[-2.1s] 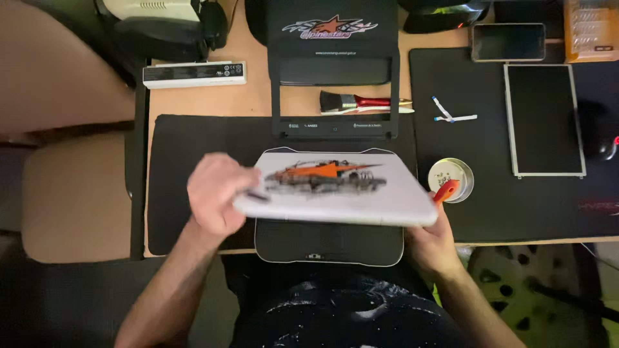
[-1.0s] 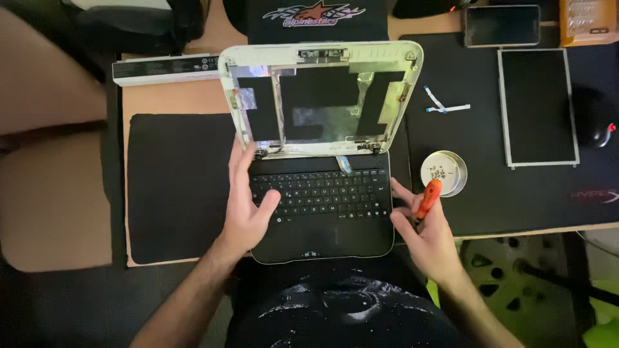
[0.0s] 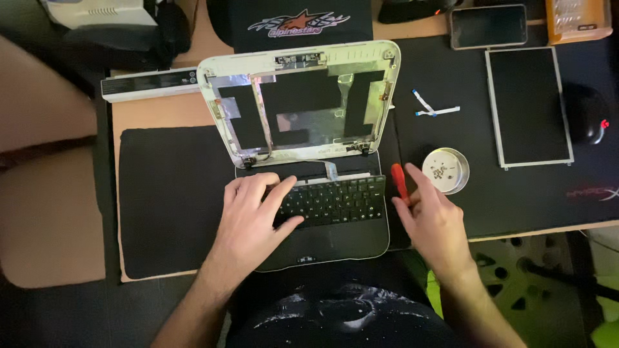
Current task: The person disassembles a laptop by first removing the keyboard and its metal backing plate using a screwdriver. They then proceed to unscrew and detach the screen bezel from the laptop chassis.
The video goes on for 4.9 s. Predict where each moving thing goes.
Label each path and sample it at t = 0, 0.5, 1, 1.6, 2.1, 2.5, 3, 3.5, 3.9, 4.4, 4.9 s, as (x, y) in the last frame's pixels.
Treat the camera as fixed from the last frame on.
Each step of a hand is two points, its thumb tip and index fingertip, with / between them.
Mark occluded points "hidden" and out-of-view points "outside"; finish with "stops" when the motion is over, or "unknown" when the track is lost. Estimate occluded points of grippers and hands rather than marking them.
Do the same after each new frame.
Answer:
orange-handled screwdriver: (401, 189) (399, 189) (399, 189) (402, 191) (405, 194) (342, 204) (323, 206) (319, 211) (320, 213) (312, 210) (319, 217)
black laptop keyboard: (321, 201) (313, 231) (314, 233) stops
left hand: (296, 218)/(293, 180) (287, 243)/(291, 251) (305, 269)/(296, 203) (304, 264)/(297, 214) (307, 261)/(297, 210) stops
right hand: (397, 200)/(406, 168) (378, 243)/(378, 242) (362, 261)/(366, 255) (407, 207)/(407, 185) (407, 207)/(412, 201) (330, 209)/(330, 205) (318, 206)/(316, 208) (318, 212)/(317, 218) (321, 212)/(326, 219) (311, 213)/(320, 220) (312, 213)/(317, 220)

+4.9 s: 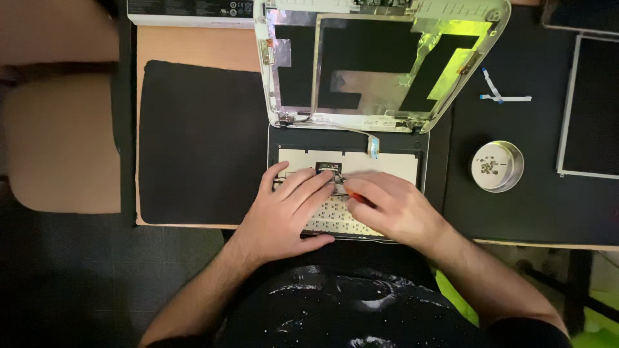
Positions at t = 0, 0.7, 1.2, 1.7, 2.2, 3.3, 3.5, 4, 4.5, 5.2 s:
orange-handled screwdriver: (359, 197) (347, 145) (347, 144) (420, 157) (437, 185) (435, 179) stops
black laptop keyboard: (340, 214) (343, 213) (343, 212) (343, 213) (337, 211) (226, 160) stops
left hand: (333, 236)/(334, 185) (333, 236)/(333, 187) (335, 235)/(333, 187) (337, 238)/(320, 205) (326, 245)/(322, 195) (305, 176)/(272, 146) (305, 176)/(278, 142) (325, 190)/(301, 154) (348, 174)/(309, 153) (337, 168)/(313, 155)
right hand: (348, 191)/(352, 199) (342, 156)/(350, 133) (341, 154)/(351, 132) (404, 171)/(432, 128) (429, 192)/(431, 164) (394, 222)/(404, 184) (392, 224)/(402, 184) (388, 219)/(398, 189) (390, 224)/(397, 196) (393, 228)/(397, 211)

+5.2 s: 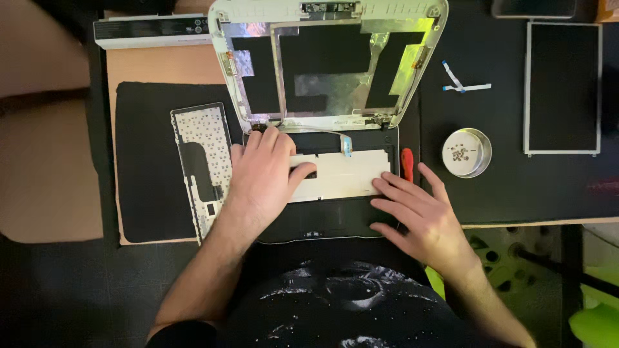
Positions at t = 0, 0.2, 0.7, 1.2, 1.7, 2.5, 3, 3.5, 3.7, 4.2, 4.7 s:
black laptop keyboard: (205, 171) (205, 171) (205, 171) (205, 171) (205, 171) (205, 171) (196, 172) (216, 172) (217, 172) (199, 176) (181, 165)
silver metal backing plate: (325, 176) (325, 176) (337, 179) (357, 184) (346, 199) (188, 179) (192, 176) (190, 176) (191, 177) (170, 181) (149, 172)
left hand: (313, 169)/(287, 159) (308, 168)/(290, 158) (292, 181)/(287, 176) (312, 216)/(311, 205) (311, 220)/(316, 226) (193, 215)/(190, 205) (201, 202)/(193, 192) (237, 245)/(216, 221) (233, 239)/(221, 222) (196, 243)/(202, 230) (179, 240)/(171, 228)
right hand: (371, 221)/(372, 205) (363, 229)/(363, 212) (384, 206)/(413, 169) (371, 189)/(367, 186) (406, 222)/(402, 148) (242, 218)/(218, 179) (241, 228)/(227, 206) (241, 228)/(229, 197) (238, 230)/(223, 195) (226, 236)/(209, 199) (167, 180)/(161, 189)

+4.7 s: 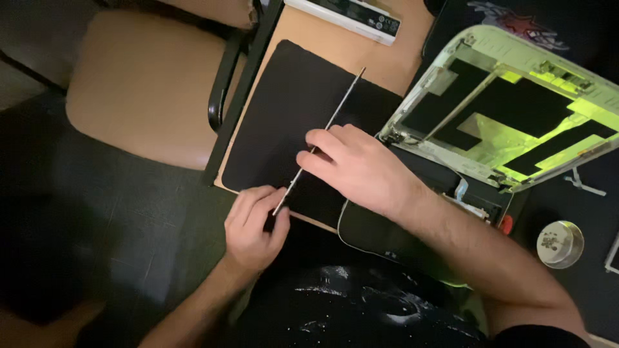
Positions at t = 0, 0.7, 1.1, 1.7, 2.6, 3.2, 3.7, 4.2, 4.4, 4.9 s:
white and black laptop: (448, 155) (448, 155) (448, 155) (448, 155) (448, 155) (421, 153) (440, 156) (450, 158) stops
orange-handled screwdriver: (506, 225) (506, 225) (506, 225) (506, 225) (510, 239) (564, 232) (549, 222) (543, 217) stops
black laptop keyboard: (321, 139) (300, 103) (290, 87) (291, 87) (284, 84) stops
left hand: (287, 205)/(284, 192) (261, 154)/(264, 146) (262, 143)/(257, 128) (291, 154)/(283, 129) (413, 155)/(408, 128) (364, 86)/(372, 107) (390, 78)/(402, 83) (406, 70)/(405, 87) (407, 114)/(414, 108) (421, 120)/(436, 90)
right hand: (316, 150)/(306, 155) (308, 192)/(290, 179) (308, 194)/(291, 149) (330, 263)/(306, 229) (502, 244)/(523, 235) (561, 235)/(576, 218) (533, 216)/(570, 216) (529, 215)/(566, 214) stops

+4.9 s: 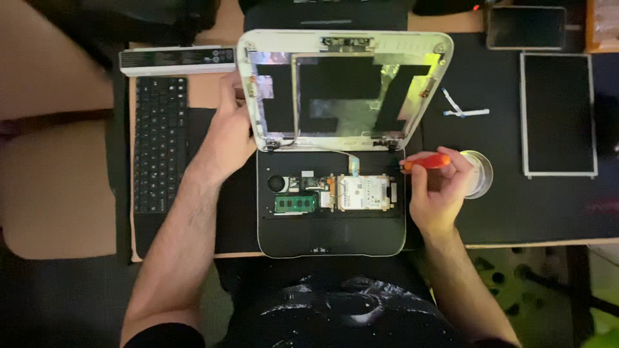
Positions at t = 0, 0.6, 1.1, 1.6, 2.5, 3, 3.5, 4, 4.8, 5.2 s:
black screen bezel: hidden (207, 139) (212, 162) (212, 168) (209, 147) (208, 148) (212, 145) (218, 133) stops
left hand: (276, 125)/(271, 96) (203, 178)/(179, 173) (215, 219)/(187, 218) (220, 234)/(192, 223) (229, 209)/(200, 183) (206, 199)/(171, 169) (215, 195)/(170, 166) (212, 192)/(168, 166) (246, 104)/(254, 85) (251, 99)/(257, 96)
right hand: (417, 165)/(441, 149) (423, 164)/(440, 154) (422, 164)/(439, 152) (423, 161)/(440, 152) (423, 162)/(439, 151) (418, 162)/(438, 152) (417, 161)/(437, 151) (417, 161)/(441, 151) (410, 168)/(440, 153) (402, 168)/(430, 155)

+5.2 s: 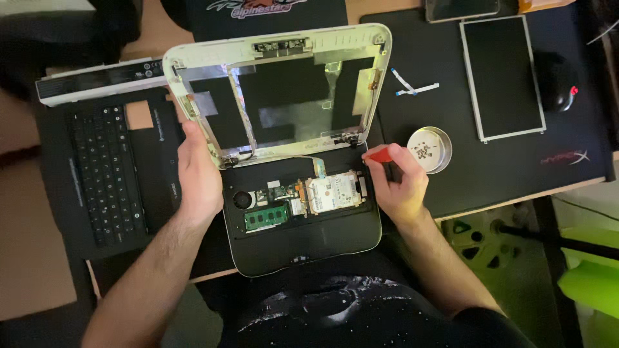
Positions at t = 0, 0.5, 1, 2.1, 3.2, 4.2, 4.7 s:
orange-handled screwdriver: (378, 156) (374, 161) (369, 158) (382, 152) (379, 159) (382, 148) (448, 150)
left hand: (192, 122)/(202, 112) (184, 126)/(181, 99) (186, 126)/(190, 98) (196, 122)/(211, 105) (197, 131)/(212, 119) (196, 125)/(216, 111) (193, 129)/(215, 120)
right hand: (367, 158)/(391, 143) (365, 164)/(380, 150) (384, 160)/(378, 146) (403, 146)/(374, 137) (385, 156)/(384, 136) (367, 153)/(378, 127) (430, 140)/(457, 135)

